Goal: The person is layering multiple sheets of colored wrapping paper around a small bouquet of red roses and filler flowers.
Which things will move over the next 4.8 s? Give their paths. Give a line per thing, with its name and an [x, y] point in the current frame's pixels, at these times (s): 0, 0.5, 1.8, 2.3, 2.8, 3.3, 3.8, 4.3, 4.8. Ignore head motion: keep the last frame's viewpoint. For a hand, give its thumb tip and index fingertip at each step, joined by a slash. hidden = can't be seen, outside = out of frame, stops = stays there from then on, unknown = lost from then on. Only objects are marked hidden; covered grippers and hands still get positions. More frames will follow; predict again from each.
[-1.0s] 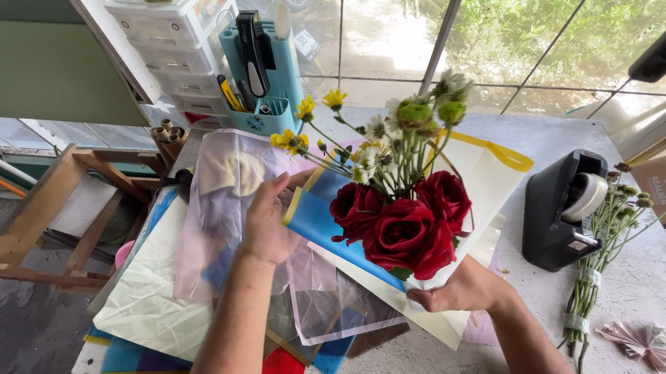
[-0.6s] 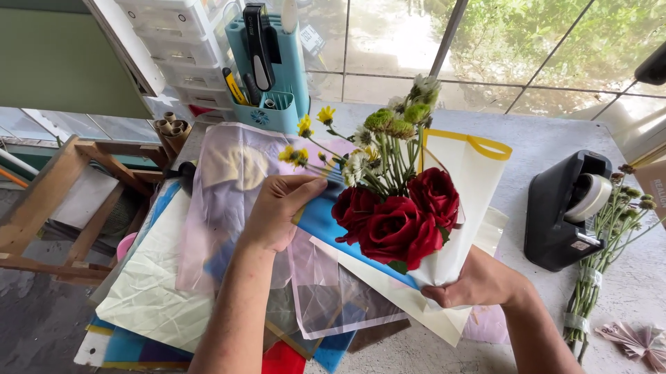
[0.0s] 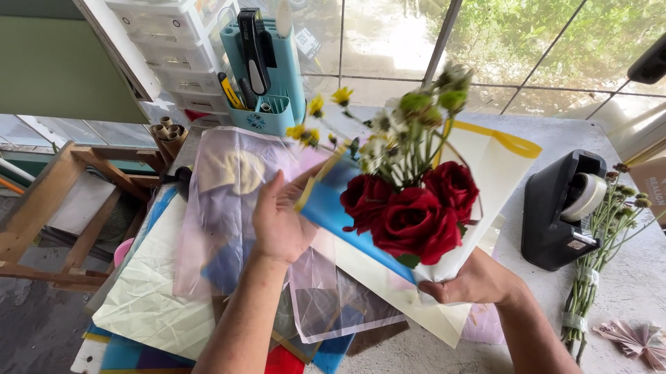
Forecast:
red rose bouquet in blue and white wrapping paper: [411, 208] [449, 182] [473, 193] [431, 179] [419, 173] [421, 181] [416, 194] [409, 195] [363, 166]
left hand: [283, 173]/[333, 166] [405, 255]/[415, 225] [429, 276]/[415, 216] [415, 249]/[398, 216] [420, 261]/[415, 209] [410, 255]/[424, 234] [422, 283]/[429, 230] [421, 287]/[425, 237] [400, 247]/[397, 214]
right hand: [421, 286]/[416, 257] [404, 267]/[394, 248] [408, 265]/[398, 249] [399, 246]/[395, 234] [400, 249]/[393, 238] [395, 254]/[395, 252] [410, 249]/[403, 223] [409, 260]/[404, 227] [454, 216]/[468, 193]

